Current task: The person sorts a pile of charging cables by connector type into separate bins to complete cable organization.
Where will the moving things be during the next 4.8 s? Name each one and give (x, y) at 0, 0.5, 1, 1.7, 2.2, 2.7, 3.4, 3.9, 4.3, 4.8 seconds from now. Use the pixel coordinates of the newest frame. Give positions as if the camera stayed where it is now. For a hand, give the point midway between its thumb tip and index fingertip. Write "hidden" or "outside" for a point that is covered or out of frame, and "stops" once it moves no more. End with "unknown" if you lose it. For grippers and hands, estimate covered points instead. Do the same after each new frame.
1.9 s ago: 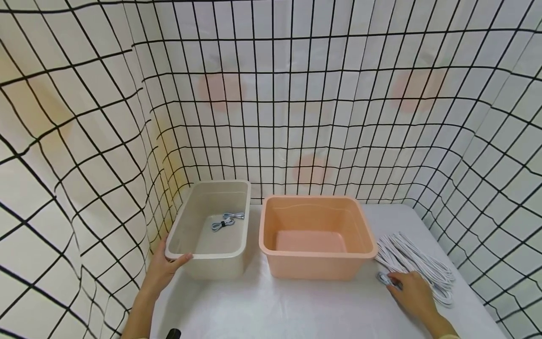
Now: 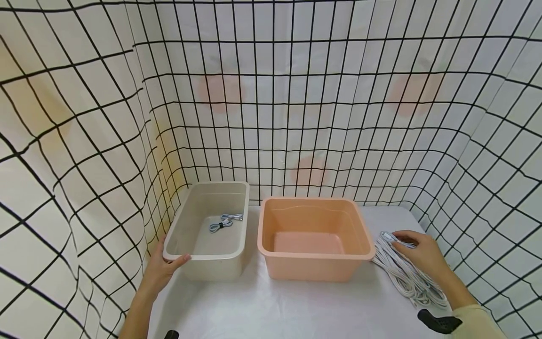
small light blue coiled cable: (396, 240) (373, 224) (364, 220) (352, 218) (343, 216) (331, 217) (317, 216) (307, 218) (300, 219) (291, 218)
right hand: (394, 238) (372, 223) (362, 220) (352, 217) (341, 217) (331, 216) (316, 217) (308, 218) (300, 219) (292, 218)

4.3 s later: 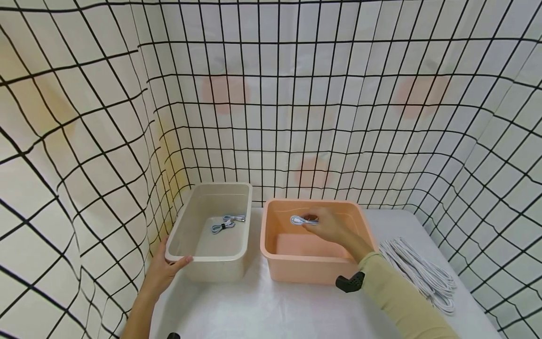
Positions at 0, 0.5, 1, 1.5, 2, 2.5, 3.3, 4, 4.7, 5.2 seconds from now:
small light blue coiled cable: (303, 221) (294, 220) (284, 218) (274, 213) (261, 209) (241, 202) (230, 233) stops
left hand: (187, 243) (188, 243) (188, 243) (188, 243) (187, 243) (187, 242) (187, 243) (188, 243) (196, 236) (203, 231)
right hand: (303, 221) (295, 220) (285, 218) (274, 213) (261, 210) (243, 203) (232, 201) (233, 202) (242, 202) (252, 199)

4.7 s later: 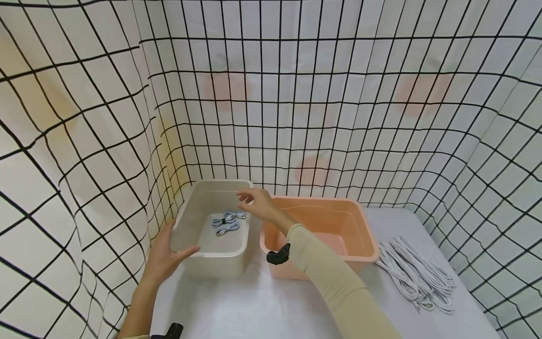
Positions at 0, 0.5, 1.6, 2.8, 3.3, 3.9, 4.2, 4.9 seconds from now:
left hand: (196, 232) (203, 227) (226, 224) (252, 223) (268, 228) (284, 238) (283, 237) (279, 238)
right hand: (242, 199) (251, 196) (269, 193) (291, 196) (301, 199) (320, 199) (331, 200) (349, 208)

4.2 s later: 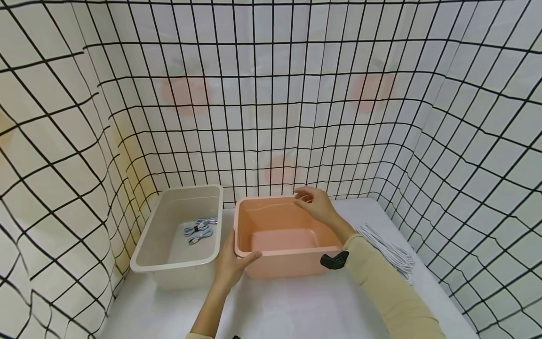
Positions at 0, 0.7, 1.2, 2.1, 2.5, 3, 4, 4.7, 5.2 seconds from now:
long white coiled cable: hidden hidden hidden hidden hidden (364, 257) (362, 250) (363, 239) (366, 224)
right hand: (298, 196) (315, 202) (333, 205) (361, 237) (366, 251) (365, 259) (366, 254) (371, 243) (377, 229)

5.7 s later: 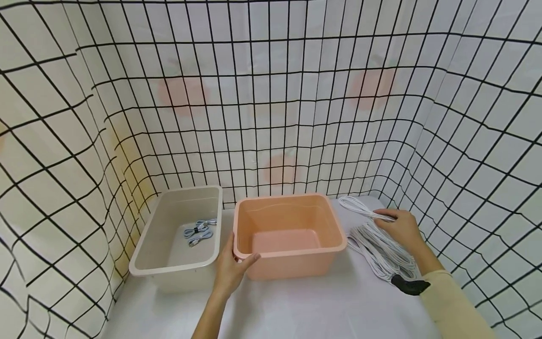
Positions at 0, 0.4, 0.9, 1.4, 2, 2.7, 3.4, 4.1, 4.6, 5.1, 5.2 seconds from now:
long white coiled cable: (366, 210) (350, 202) (325, 199) (305, 202) (277, 207) (285, 236) stops
right hand: (377, 215) (362, 206) (339, 201) (318, 203) (291, 204) (294, 202) (303, 206) (316, 206) (327, 208) (344, 212) (348, 213)

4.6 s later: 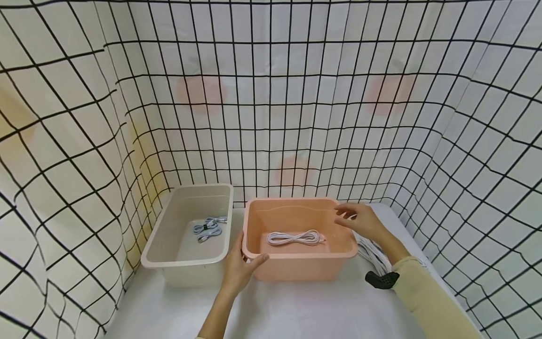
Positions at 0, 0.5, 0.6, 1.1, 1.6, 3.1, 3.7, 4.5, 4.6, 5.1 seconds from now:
long white bundled cable: hidden hidden hidden hidden hidden (397, 249) (390, 239) (386, 229) (385, 228) (380, 220)
right hand: (338, 213) (356, 218) (360, 219) (378, 230) (391, 236) (411, 256) (406, 245) (402, 234) (401, 232) (396, 223)

